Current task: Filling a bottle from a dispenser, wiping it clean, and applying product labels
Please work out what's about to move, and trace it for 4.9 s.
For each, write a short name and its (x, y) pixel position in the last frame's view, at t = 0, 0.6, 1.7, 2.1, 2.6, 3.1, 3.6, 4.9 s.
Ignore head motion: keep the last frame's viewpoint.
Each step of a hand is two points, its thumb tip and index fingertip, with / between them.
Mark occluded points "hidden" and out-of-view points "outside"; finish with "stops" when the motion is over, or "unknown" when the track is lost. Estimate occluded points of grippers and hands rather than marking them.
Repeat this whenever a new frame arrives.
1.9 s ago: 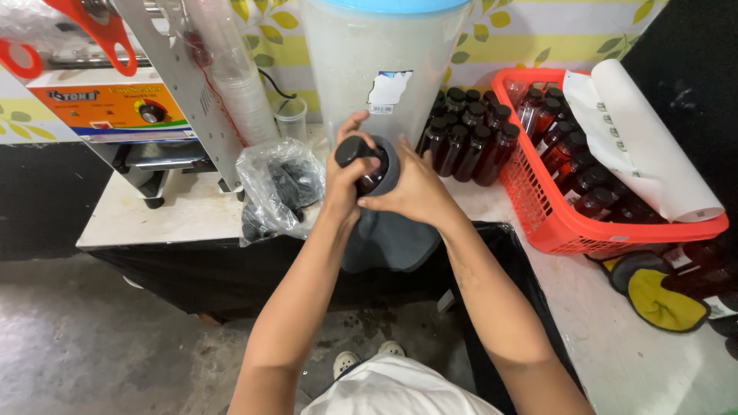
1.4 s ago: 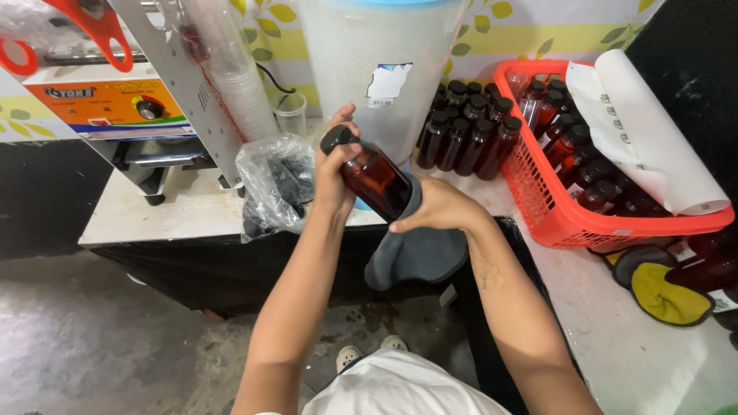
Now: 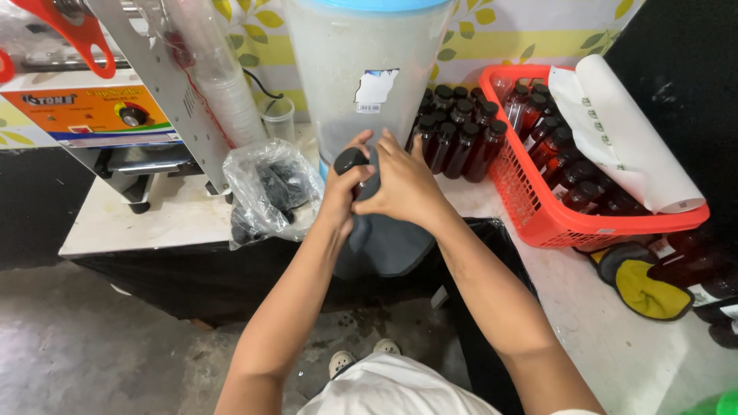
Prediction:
dark tea bottle with black cap: (360, 179) (353, 175) (350, 168) (349, 181) (356, 184) (384, 177) (448, 172) (500, 173)
grey wiping cloth: (386, 242) (393, 249) (386, 231) (394, 251) (403, 257) (408, 251) (464, 201) (488, 222)
left hand: (374, 169)/(373, 152) (342, 150)/(340, 138) (363, 163)/(358, 148) (336, 159)/(333, 145) (345, 156)/(341, 142) (395, 162)/(381, 145) (467, 161)/(456, 152) (483, 182)/(471, 179)
right hand: (349, 214)/(370, 158) (374, 212)/(368, 177) (341, 190)/(342, 162) (366, 225)/(360, 186) (374, 239)/(379, 188) (398, 236)/(390, 222) (447, 207)/(470, 176) (483, 191)/(500, 182)

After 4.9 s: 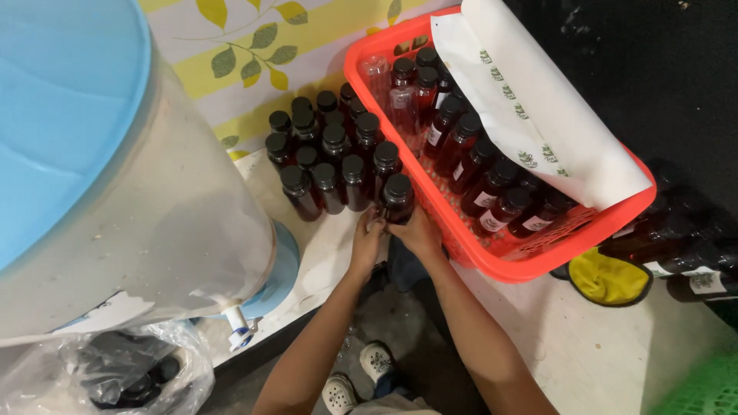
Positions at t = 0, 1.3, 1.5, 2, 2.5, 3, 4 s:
dark tea bottle with black cap: (398, 202) (394, 186) stops
grey wiping cloth: (405, 265) (369, 269) (363, 287) (351, 316) (362, 241) (317, 244) (326, 239)
left hand: (382, 217)/(370, 207) (356, 258)/(358, 239) (346, 272)/(343, 249) (336, 301)/(336, 267) (326, 365)/(336, 340) (341, 387)/(349, 363) (370, 348)/(378, 332)
right hand: (386, 228)/(402, 204) (385, 246)/(385, 227) (359, 293)/(386, 262) (360, 294)/(355, 287) (374, 233)/(387, 216) (329, 243)/(343, 225) (418, 185)/(390, 165)

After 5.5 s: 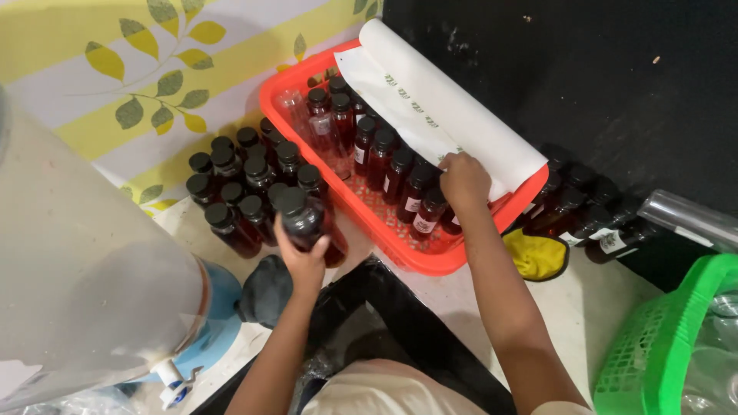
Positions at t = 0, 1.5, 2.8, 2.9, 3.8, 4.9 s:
dark tea bottle with black cap: (309, 227) (366, 189) (371, 194) (372, 195) (373, 195) (377, 204)
curled white sheet of label stickers: (438, 113) (422, 113) (406, 124) stops
left hand: (330, 238)/(283, 210) (332, 162)/(375, 161) (339, 160)/(382, 164) (339, 162)/(383, 165) (346, 161)/(389, 169) (354, 169)/(397, 178)
right hand: (452, 174)/(441, 170) (403, 214)/(438, 148) (401, 212)/(415, 173) (401, 212)/(415, 175) (405, 206)/(405, 179) (403, 195)/(414, 188)

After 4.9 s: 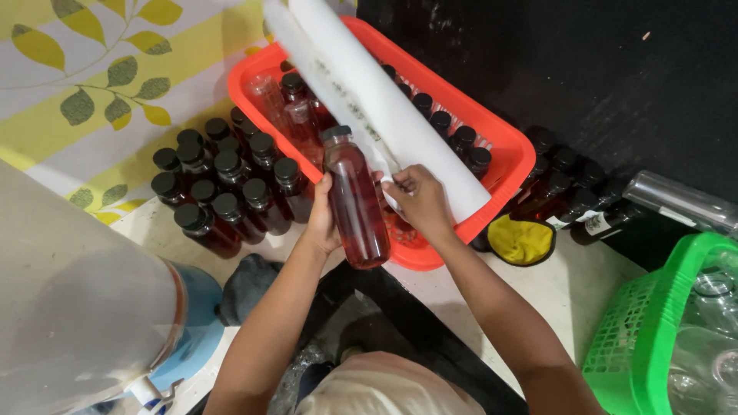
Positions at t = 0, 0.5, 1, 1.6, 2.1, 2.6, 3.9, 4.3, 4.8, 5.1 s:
dark tea bottle with black cap: (356, 199) (356, 208) (358, 206) (355, 205) (312, 214) (315, 209) stops
curled white sheet of label stickers: (381, 110) (377, 110) (372, 109) (369, 109) (366, 116) (367, 114) (388, 115) stops
left hand: (329, 164)/(376, 171) (336, 165)/(377, 179) (335, 173)/(371, 189) (338, 169)/(373, 182) (338, 228)/(302, 202) (341, 215)/(298, 205) (369, 167)/(371, 162) (383, 189)/(374, 158) (373, 170)/(368, 154) (385, 190)/(376, 155)
right hand: (383, 187)/(395, 179) (383, 196)/(390, 180) (391, 190)/(392, 182) (387, 188)/(388, 180) (390, 187)/(389, 180) (392, 186)/(392, 180) (377, 200)/(387, 171) (375, 198)/(383, 167) (367, 195)/(387, 151) (362, 207)/(385, 146)

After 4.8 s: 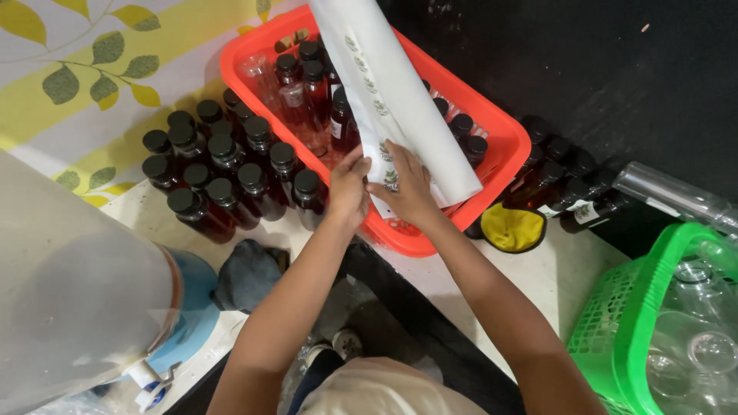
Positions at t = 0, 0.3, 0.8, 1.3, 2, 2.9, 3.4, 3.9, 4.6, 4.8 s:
curled white sheet of label stickers: (394, 104) (392, 102) (385, 108) (362, 111) (354, 114) (350, 115) (395, 109) (405, 99) (433, 110) (437, 105)
left hand: (371, 159)/(366, 143) (383, 180)/(374, 144) (372, 184)/(373, 170) (371, 188)/(378, 177) (373, 197)/(379, 183) (371, 180)/(375, 175) (374, 169)/(368, 142) (361, 169)/(351, 125) (343, 178)/(336, 141) (335, 167)/(325, 129)
right hand: (365, 185)/(386, 141) (361, 197)/(384, 136) (372, 184)/(373, 161) (372, 184)/(372, 171) (373, 182)/(374, 174) (366, 197)/(370, 178) (354, 210)/(386, 137) (443, 132)/(464, 99) (541, 101)/(555, 77) (545, 101)/(559, 72)

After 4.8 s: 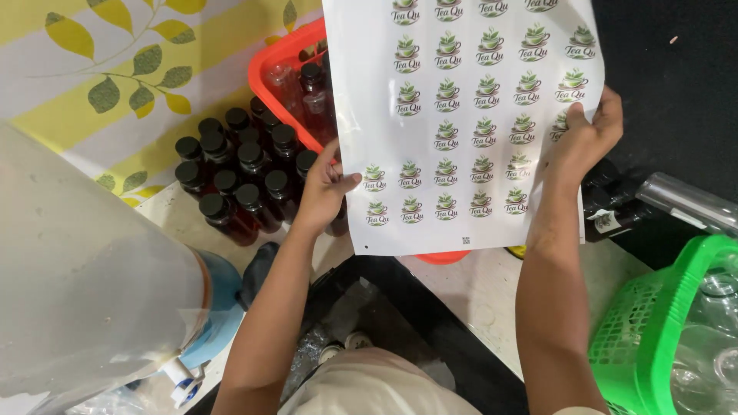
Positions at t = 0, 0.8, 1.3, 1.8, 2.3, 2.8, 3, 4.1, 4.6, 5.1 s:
curled white sheet of label stickers: (464, 115) (435, 121) (423, 133) (426, 129) (430, 129) (427, 130) (426, 135) (427, 138) (426, 142) (448, 101)
left hand: (362, 175)/(352, 137) (389, 149)/(390, 166) (386, 151)/(386, 151) (384, 153)/(380, 148) (388, 154)/(362, 146) (384, 150)/(372, 144) (384, 155)/(361, 146) (384, 153)/(383, 155) (376, 151)/(370, 146) (410, 131)/(400, 118)
right hand: (572, 112)/(587, 84) (433, 141)/(426, 136) (386, 184)/(387, 164) (392, 177)/(390, 150) (390, 177)/(402, 138) (391, 177)/(403, 135) (390, 181)/(400, 132) (398, 186)/(405, 142) (403, 195)/(406, 153) (466, 158)/(476, 111)

